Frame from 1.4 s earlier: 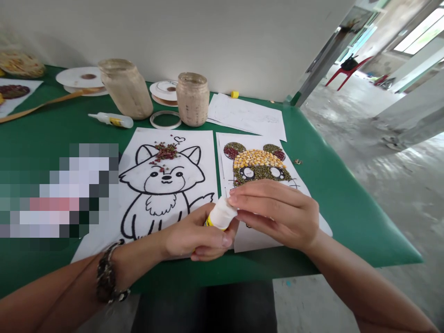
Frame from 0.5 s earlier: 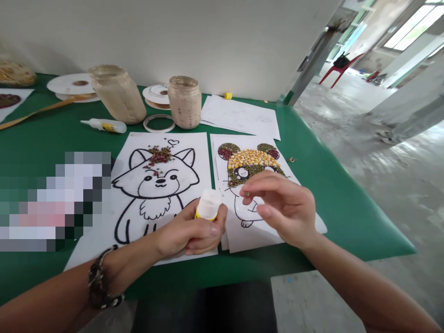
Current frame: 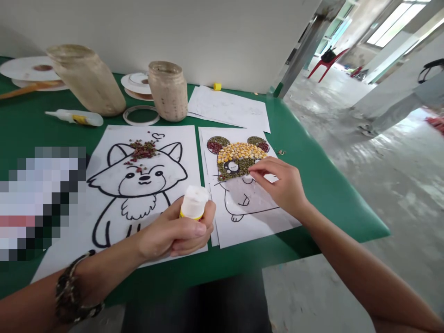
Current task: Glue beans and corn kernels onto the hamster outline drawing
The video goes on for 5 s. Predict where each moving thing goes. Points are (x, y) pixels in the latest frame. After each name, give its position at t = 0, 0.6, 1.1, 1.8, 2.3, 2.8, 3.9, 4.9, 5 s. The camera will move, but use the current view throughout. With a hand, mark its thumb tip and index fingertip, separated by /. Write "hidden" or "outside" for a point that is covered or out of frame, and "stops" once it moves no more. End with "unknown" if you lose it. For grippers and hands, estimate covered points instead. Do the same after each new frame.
yellow and white glue stick: (193, 205) (195, 208) (196, 209) (196, 209) (195, 215) (192, 217) (195, 219) (193, 224) (193, 225)
left hand: (212, 230)/(191, 237) (212, 233)/(195, 237) (212, 234)/(197, 237) (214, 233)/(195, 240) (213, 245)/(197, 245) (209, 250)/(190, 248) (209, 251)/(192, 252) (200, 262)/(182, 257) (199, 263)/(182, 258)
right hand: (253, 173)/(248, 176) (245, 176)/(244, 180) (245, 175)/(245, 179) (253, 166)/(248, 167) (219, 149)/(228, 155) (149, 170)/(147, 166) (207, 198)/(198, 201) (207, 215)/(194, 210) (208, 215)/(195, 212)

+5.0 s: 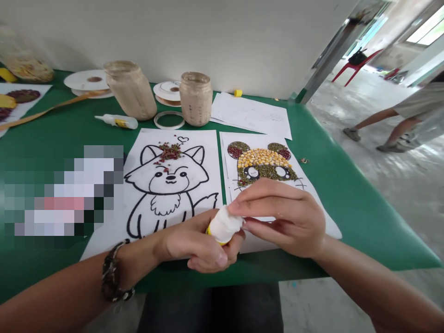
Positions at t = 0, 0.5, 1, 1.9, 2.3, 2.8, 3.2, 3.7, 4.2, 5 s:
yellow and white glue stick: (223, 228) (223, 224) (225, 222) (223, 217) (223, 219) (225, 222) stops
left hand: (231, 264)/(212, 258) (234, 262)/(214, 255) (236, 255)/(219, 254) (235, 250)/(216, 248) (234, 253)/(215, 250) (235, 258)/(217, 254) (236, 257)/(218, 254) (236, 257)/(219, 254) (237, 258)/(220, 255) (239, 262)/(220, 255)
right hand: (241, 219)/(228, 215) (241, 220)/(232, 222) (244, 218)/(235, 218) (271, 188)/(267, 192) (272, 183)/(270, 186) (267, 184)/(267, 186) (267, 183)/(266, 185) (264, 180)/(264, 182) (270, 176)/(268, 179) (187, 157)/(197, 162)

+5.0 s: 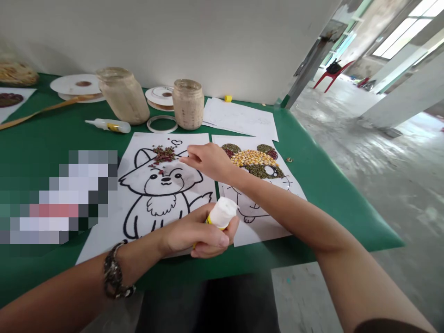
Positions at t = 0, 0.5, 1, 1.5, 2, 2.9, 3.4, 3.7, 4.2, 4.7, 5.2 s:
yellow and white glue stick: (221, 216) (220, 213) (226, 218) (225, 214) (226, 212) (225, 209) (225, 209) (225, 208) (225, 206) (225, 204) (225, 202)
left hand: (234, 245)/(217, 242) (235, 242)/(218, 240) (235, 198)/(242, 221) (239, 196)/(241, 216) (239, 195)/(242, 214) (236, 194)/(241, 210) (236, 193)/(237, 209) (234, 195)/(237, 210) (235, 195)/(238, 209) (234, 196)/(236, 207) (232, 195)/(235, 205)
right hand: (182, 159)/(191, 163) (178, 156)/(176, 159) (240, 183)/(236, 186) (246, 186)/(237, 189) (245, 184)/(244, 185) (246, 187)/(237, 177) (239, 192)/(232, 185) (238, 192)/(233, 188) (238, 192)/(235, 187) (238, 189)/(236, 187) (241, 189)/(238, 187)

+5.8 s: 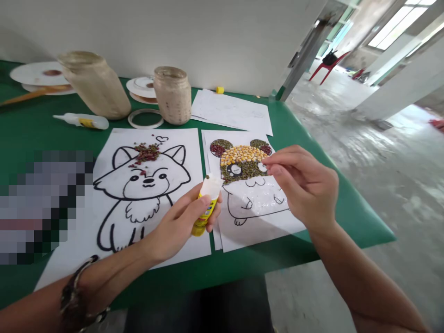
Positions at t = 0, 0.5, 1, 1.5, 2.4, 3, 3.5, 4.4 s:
yellow and white glue stick: (206, 204) (209, 207) (210, 208) (210, 209) (214, 215) (219, 214) (216, 219) (221, 187)
green mung bean: (207, 176) (211, 179) (213, 180) (213, 180) (222, 193) (227, 200) (226, 201) hidden
green mung bean: (266, 165) (250, 178) (249, 177) (252, 176) hidden hidden hidden hidden
left hand: (214, 193)/(220, 205) (215, 196)/(224, 206) (217, 196)/(227, 202) (219, 199)/(226, 206) (228, 210)/(224, 222) (228, 222)/(225, 229) (228, 226)/(227, 230) (19, 214)/(5, 171)
right hand: (270, 167)/(261, 168) (253, 177)/(251, 180) (252, 177)/(250, 180) (253, 176)/(252, 179) (275, 157)/(273, 174) (244, 129)/(251, 148) (168, 143)/(180, 152) (224, 179)/(213, 174)

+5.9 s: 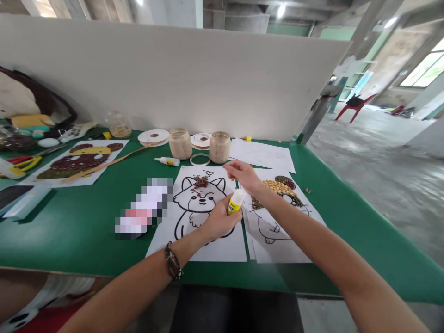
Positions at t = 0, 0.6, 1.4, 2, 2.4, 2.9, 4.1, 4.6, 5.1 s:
yellow and white glue stick: (234, 203) (237, 209) (244, 218) stops
green mung bean: hidden hidden (249, 201) (248, 201) (249, 203) (249, 206) (255, 205) (259, 207) (293, 201)
left hand: (240, 215)/(239, 208) (244, 222)/(240, 219) (250, 231)/(249, 226) (248, 229)/(246, 224) (245, 229)/(246, 224) (247, 228)/(246, 224) (247, 224)/(247, 221) (247, 225)/(248, 222) (249, 226)/(246, 226)
right hand: (223, 168)/(219, 172) (207, 175)/(207, 175) (257, 205)/(247, 202) (255, 209)/(246, 202) (255, 210)/(247, 205) (255, 212)/(250, 208) (261, 206)/(257, 203) (261, 206)/(258, 207) (294, 202)/(292, 203)

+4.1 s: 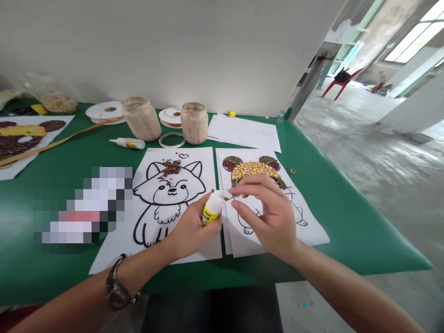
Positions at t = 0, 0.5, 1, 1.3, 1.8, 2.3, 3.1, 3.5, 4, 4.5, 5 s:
green mung bean: (226, 198) (232, 201) (276, 185) (270, 188) (271, 188) (269, 188) (271, 186) (272, 185) (272, 188) stops
right hand: (235, 199)/(229, 196) (235, 199)/(229, 201) (278, 186)/(275, 187) (272, 188)/(267, 192) (273, 188)/(271, 190) (272, 189)/(269, 192) (274, 188)/(271, 189) (276, 188)/(270, 188) (275, 190)/(271, 193) (275, 189)/(269, 189) (271, 189)/(268, 190)

